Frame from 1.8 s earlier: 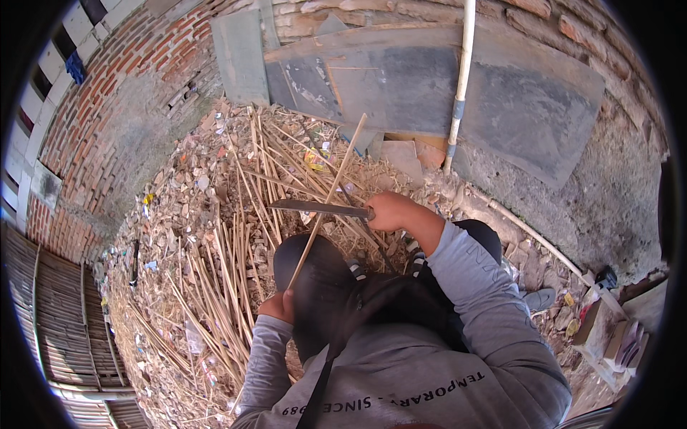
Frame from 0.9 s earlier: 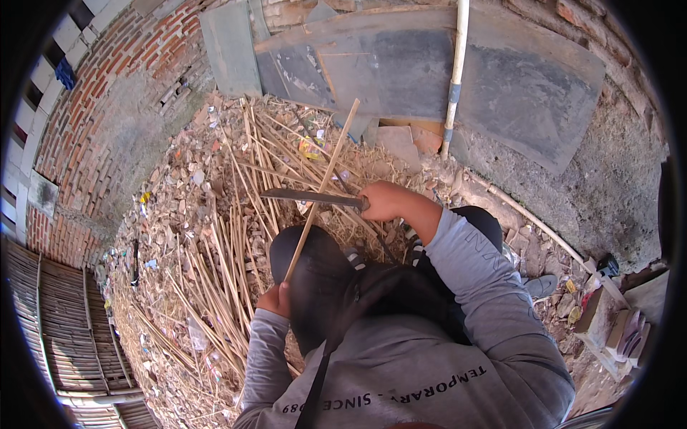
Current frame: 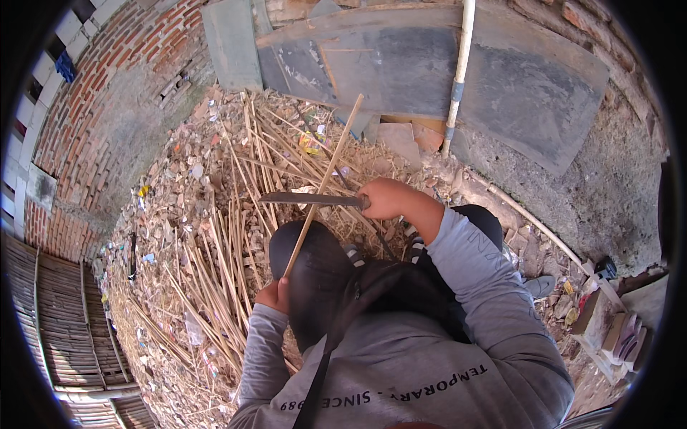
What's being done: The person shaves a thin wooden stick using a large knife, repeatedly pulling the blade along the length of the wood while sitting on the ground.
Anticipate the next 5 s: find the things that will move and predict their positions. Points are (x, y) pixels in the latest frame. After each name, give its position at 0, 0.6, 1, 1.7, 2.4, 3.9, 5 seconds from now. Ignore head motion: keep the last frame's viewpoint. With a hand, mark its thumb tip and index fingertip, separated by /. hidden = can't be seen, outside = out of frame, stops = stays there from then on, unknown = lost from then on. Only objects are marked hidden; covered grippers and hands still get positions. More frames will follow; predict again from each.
large knife with dark blade: (319, 198) (317, 213) (315, 217) (337, 170) (320, 210) (325, 190) (323, 190)
right hand: (370, 211)/(364, 203) (369, 214)/(367, 204) (369, 219)/(366, 211) (378, 194)/(377, 180) (371, 217)/(367, 204) (373, 207)/(370, 197) (369, 211)/(368, 201)

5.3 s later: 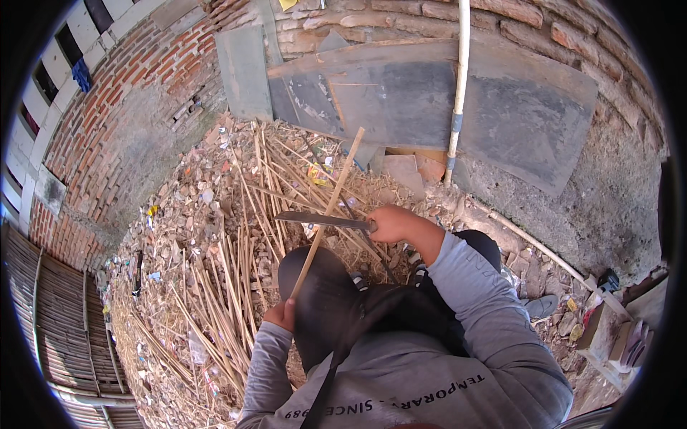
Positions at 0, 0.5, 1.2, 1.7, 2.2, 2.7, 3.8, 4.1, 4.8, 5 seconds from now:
large knife with dark blade: (330, 220) (327, 226) (325, 227) (324, 226) (324, 227) (324, 226) (324, 236) (344, 199) (324, 244) (336, 210)
left hand: (290, 300)/(292, 307) (290, 300)/(292, 308) (289, 299)/(291, 309) (294, 301)/(291, 311) (294, 300)/(290, 311) (294, 301)/(291, 309) (287, 318)/(285, 328) (290, 315)/(286, 325) (287, 309)/(284, 321) (290, 310)/(285, 317)
right hand: (374, 237)/(370, 227) (375, 239)/(368, 229) (372, 240)/(370, 234) (370, 243)/(371, 236) (369, 243)/(368, 234) (369, 242)/(368, 235) (369, 248)/(373, 236) (381, 224)/(381, 211) (372, 252)/(371, 243) (378, 233)/(376, 222)

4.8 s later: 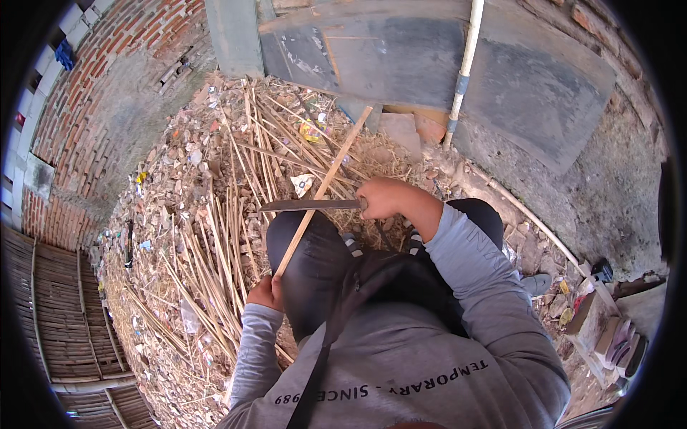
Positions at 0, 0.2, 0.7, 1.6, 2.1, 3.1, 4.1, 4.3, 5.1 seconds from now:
large knife with dark blade: (316, 205) (330, 169) (336, 163) (323, 204) (323, 203) (326, 185) (326, 187) (325, 186) (331, 173)
thin flat wooden stick: (307, 217) (306, 211) (310, 202) (309, 203) (308, 200) stops
left hand: (277, 276)/(273, 288) (280, 277)/(275, 284) (285, 271)/(280, 282) (286, 267)/(282, 278) stops
right hand: (367, 215)/(366, 205) (374, 195)/(373, 183) (373, 191)/(376, 175) (368, 214)/(368, 200) (371, 213)/(369, 202) (367, 212)/(369, 196) (366, 212)/(368, 196) (366, 211)/(368, 198) (378, 190)/(374, 182)

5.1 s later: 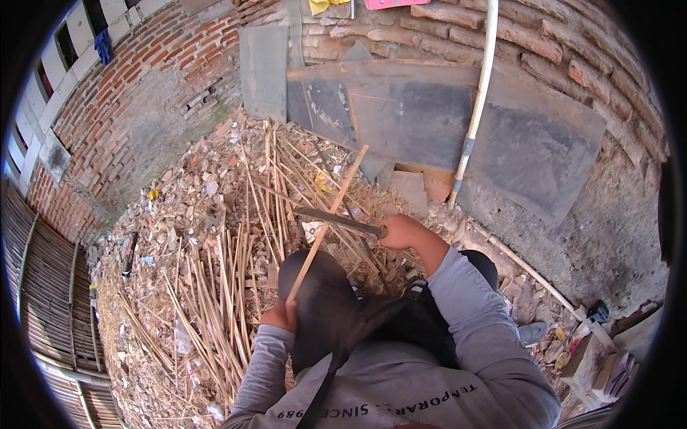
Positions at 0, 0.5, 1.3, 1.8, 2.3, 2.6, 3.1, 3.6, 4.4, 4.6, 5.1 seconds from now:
large knife with dark blade: (345, 222) (354, 207) (338, 227) (344, 219) (347, 216) (338, 227) stops
right hand: (386, 241)/(382, 234) (387, 238)/(387, 230) (376, 248)/(377, 237) (381, 242)/(380, 234) (382, 242)/(381, 230) (376, 250)/(375, 237) (375, 251)/(374, 241) (373, 252)/(374, 242) stops

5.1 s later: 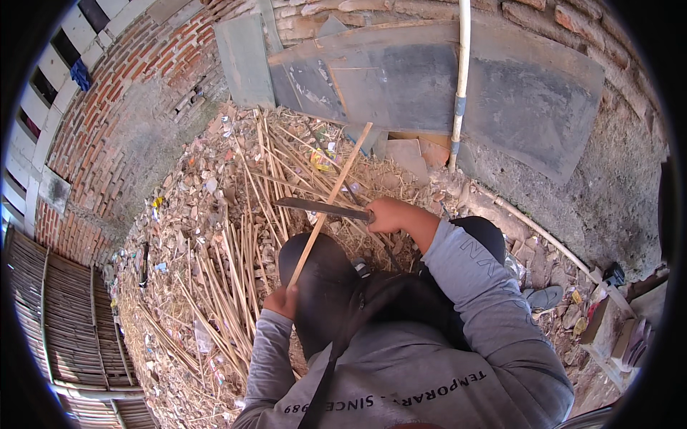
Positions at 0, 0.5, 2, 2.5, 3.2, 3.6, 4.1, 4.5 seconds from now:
large knife with dark blade: (330, 209) (328, 208) (348, 186) (350, 185) (349, 185) (334, 210) stops
right hand: (370, 230)/(368, 217) (371, 230)/(370, 220) (382, 215)/(384, 205) (382, 213)/(387, 203) (383, 214)/(387, 201) (377, 231)/(377, 217) stops

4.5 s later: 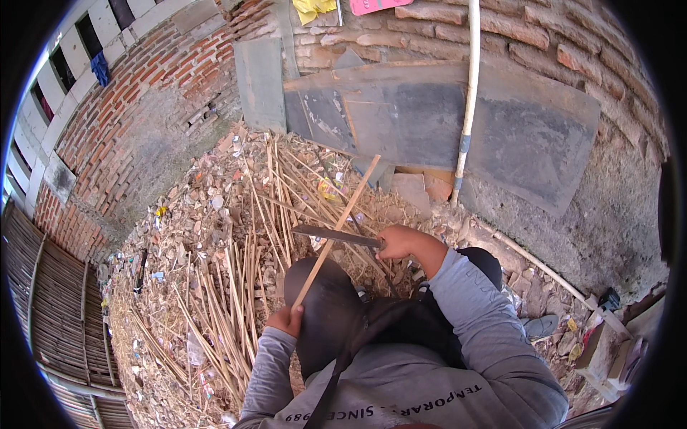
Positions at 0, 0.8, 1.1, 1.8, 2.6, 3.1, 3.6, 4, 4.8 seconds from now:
large knife with dark blade: (342, 236) (340, 236) (340, 236) (339, 238) (337, 237) (335, 237) (333, 237) (332, 237) (349, 214)
left hand: (300, 307)/(294, 316) (298, 308)/(294, 315) (298, 308)/(293, 315) (296, 308)/(291, 317) (296, 307)/(293, 315) (296, 308)/(292, 317) (293, 307)/(292, 316) (291, 308)/(289, 316) (286, 325)/(280, 336)
right hand: (378, 259)/(380, 245) (378, 260)/(379, 250) (377, 260)/(379, 250) (376, 261)/(375, 249) (374, 262)/(375, 250) (373, 262)/(375, 251) (372, 262)/(372, 248) (371, 262)/(371, 249) (393, 227)/(393, 217)

